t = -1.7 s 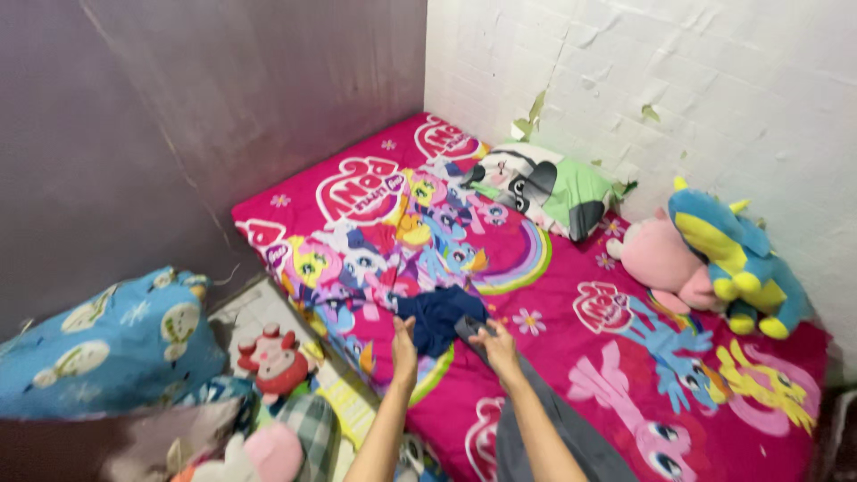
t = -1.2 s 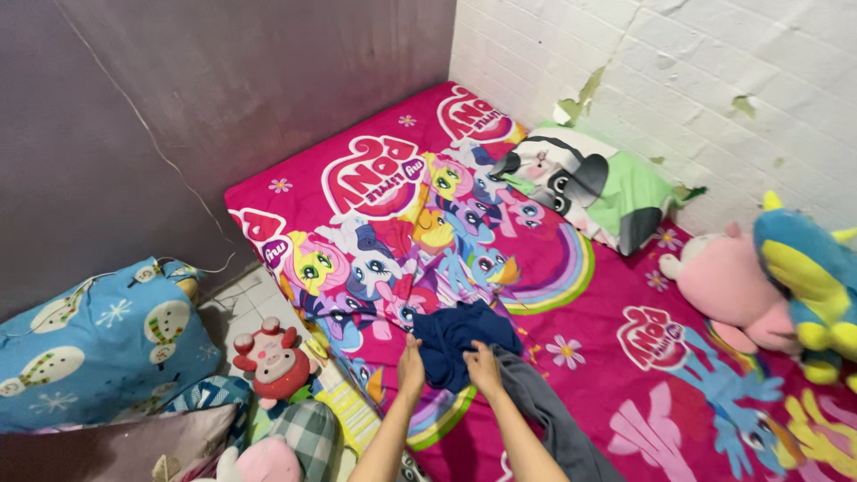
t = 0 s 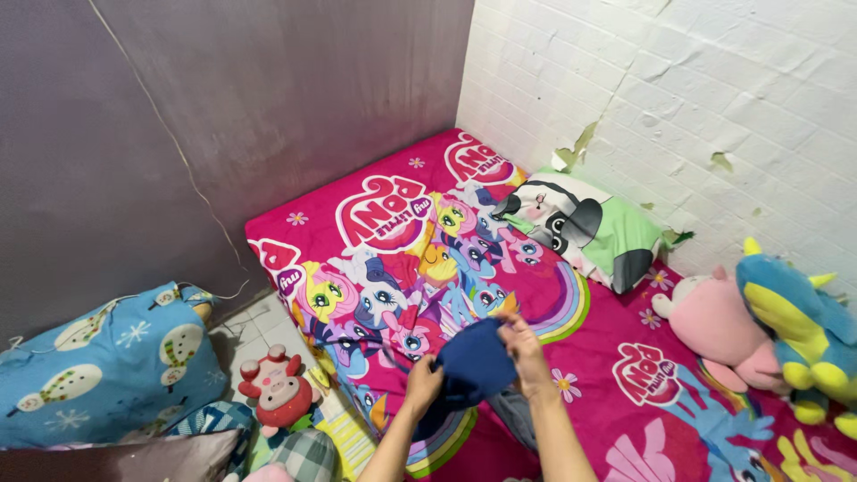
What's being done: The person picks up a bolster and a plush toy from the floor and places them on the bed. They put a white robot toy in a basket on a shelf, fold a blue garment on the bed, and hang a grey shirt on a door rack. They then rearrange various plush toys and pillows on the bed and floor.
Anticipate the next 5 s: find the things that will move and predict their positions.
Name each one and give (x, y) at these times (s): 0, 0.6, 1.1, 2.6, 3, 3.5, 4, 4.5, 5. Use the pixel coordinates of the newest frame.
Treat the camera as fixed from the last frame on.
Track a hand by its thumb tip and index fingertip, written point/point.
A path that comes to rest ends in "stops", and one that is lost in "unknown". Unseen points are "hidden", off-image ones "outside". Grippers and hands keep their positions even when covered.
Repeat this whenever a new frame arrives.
navy blue shorts: (471, 364) (502, 394) (528, 436) (519, 430) (522, 417) (502, 426) (487, 403) (498, 327) (458, 424)
left hand: (447, 362)/(442, 363) (466, 353)/(453, 345) (531, 372)/(528, 361) (444, 394)/(432, 386) (449, 375)/(440, 356) (420, 365)/(422, 354) (415, 347)/(418, 334) (411, 305)/(406, 294) (392, 457)/(389, 444)
right hand: (498, 334)/(496, 315) (575, 371)/(565, 357) (567, 402)/(580, 362) (634, 382)/(633, 369) (623, 387)/(622, 376) (599, 397)/(590, 370) (566, 359)/(568, 348) (586, 342)/(583, 329) outside/(511, 479)

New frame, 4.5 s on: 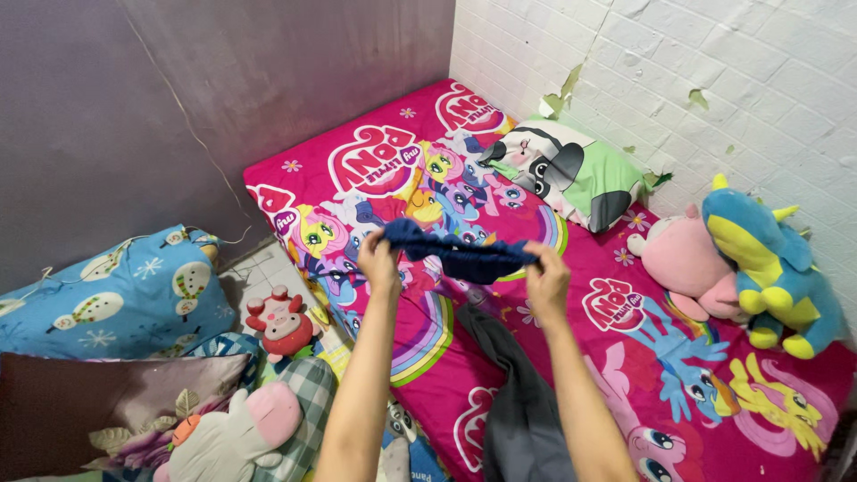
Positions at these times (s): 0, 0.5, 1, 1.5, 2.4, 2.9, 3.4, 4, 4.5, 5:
navy blue shorts: (462, 254) (431, 346) (434, 326) (435, 319) (446, 311) (534, 365) outside outside outside outside
left hand: (385, 238)/(381, 228) (372, 374)/(369, 364) (384, 319)/(387, 317) (430, 364)/(425, 328) (425, 306)/(449, 299) (467, 317)/(502, 321) (509, 379)/(552, 398) outside outside outside
right hand: (532, 260)/(529, 247) (483, 400)/(475, 391) (484, 332)/(483, 322) (446, 361)/(443, 324) (473, 322)/(468, 310) (610, 341)/(544, 328) (632, 453)/(618, 417) outside outside outside

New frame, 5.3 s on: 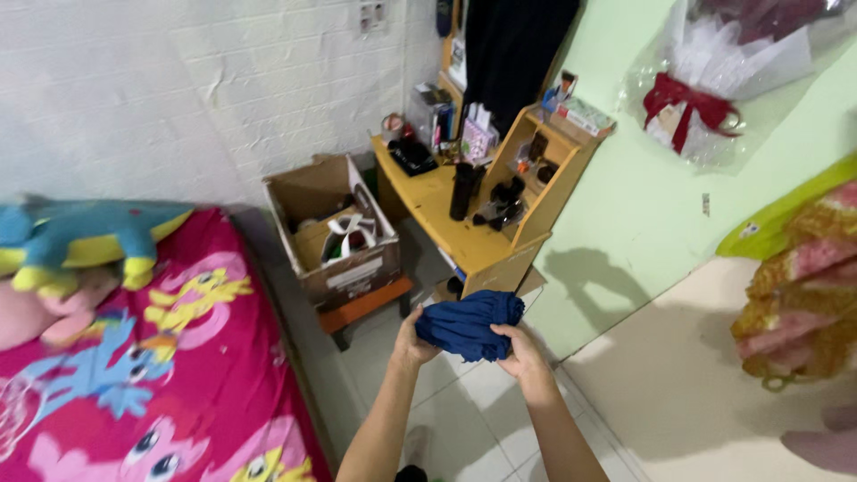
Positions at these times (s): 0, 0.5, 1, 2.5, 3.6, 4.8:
navy blue shorts: (467, 325) (490, 267) (480, 236) (471, 219) stops
left hand: (421, 304)/(441, 307) (463, 250)/(464, 247) (452, 231)/(445, 222) outside outside outside
right hand: (493, 327)/(485, 313) (511, 269)/(502, 259) (491, 244)/(503, 232) (230, 380)/(221, 373) outside outside

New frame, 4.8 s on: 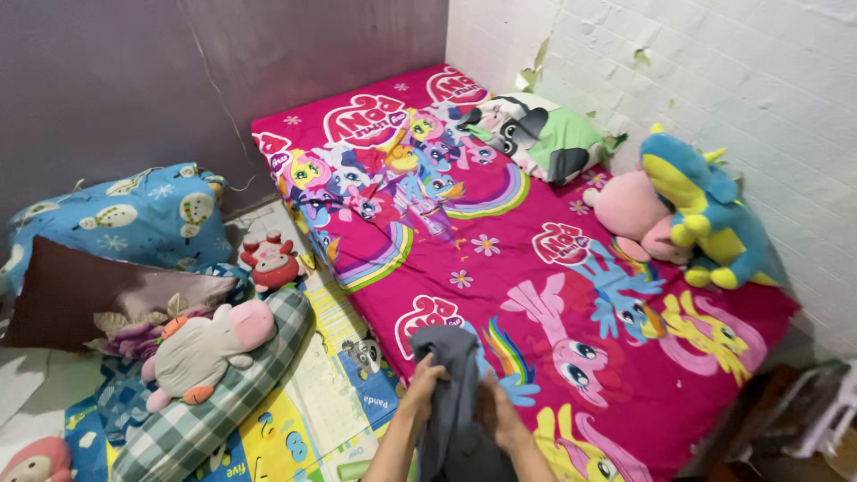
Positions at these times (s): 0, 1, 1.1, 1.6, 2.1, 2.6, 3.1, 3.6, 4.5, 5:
grey shirt: (453, 402) outside outside outside hidden hidden hidden hidden hidden hidden
left hand: (445, 374)/(446, 351) (582, 425)/(595, 465) outside outside unknown
right hand: (489, 370)/(459, 377) outside outside outside unknown

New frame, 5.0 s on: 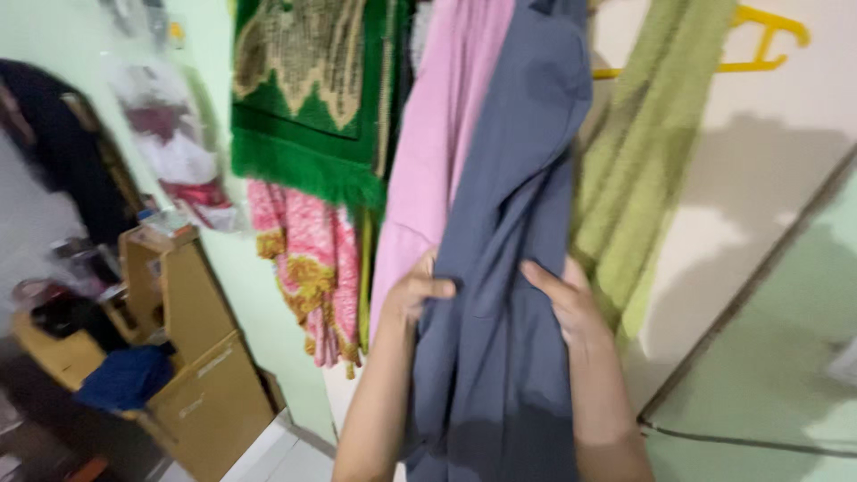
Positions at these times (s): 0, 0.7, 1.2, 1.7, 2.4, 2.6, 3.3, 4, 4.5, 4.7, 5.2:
grey shirt: (506, 268) (468, 245) (468, 245) hidden hidden hidden hidden hidden hidden hidden hidden
left hand: (459, 289)/(477, 243) (301, 357)/(322, 322) outside outside outside outside outside outside outside outside outside
right hand: (529, 264)/(528, 237) (378, 342)/(400, 296) (183, 454)/(194, 408) outside outside outside outside outside outside outside outside

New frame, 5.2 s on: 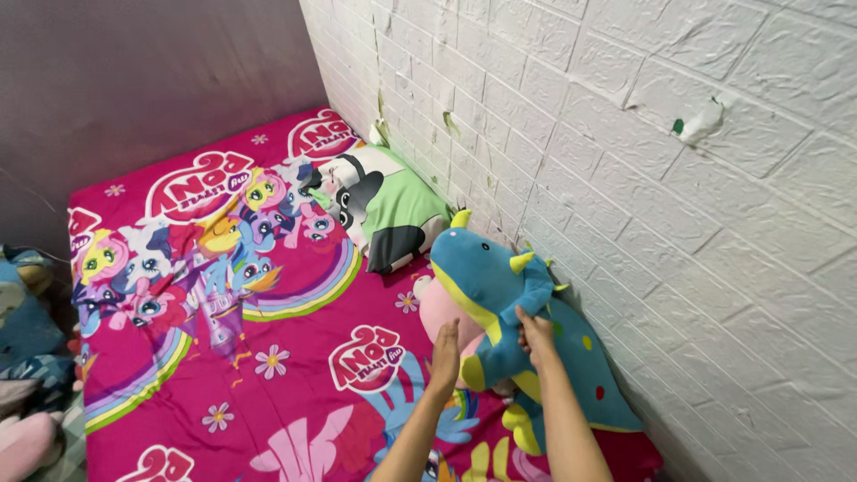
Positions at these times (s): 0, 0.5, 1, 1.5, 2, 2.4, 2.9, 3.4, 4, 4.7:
blue and yellow dinosaur plush: (529, 321) (497, 346) (413, 375) (405, 371) (408, 371) (348, 415) outside outside outside outside
pink animal plush: (445, 311) (445, 311) (445, 311) (490, 304) (490, 301) (482, 344) (411, 477) outside outside outside
left hand: (450, 324)/(457, 318) (455, 345)/(443, 336) (378, 365)/(366, 361) (363, 365)/(351, 364) (366, 372)/(354, 372) (301, 422)/(289, 415) outside outside outside outside
right hand: (515, 305)/(519, 323) (474, 357)/(476, 366) (473, 341)/(472, 348) (514, 350)/(520, 353) (503, 335)/(502, 329) (498, 369)/(496, 361) outside outside outside outside

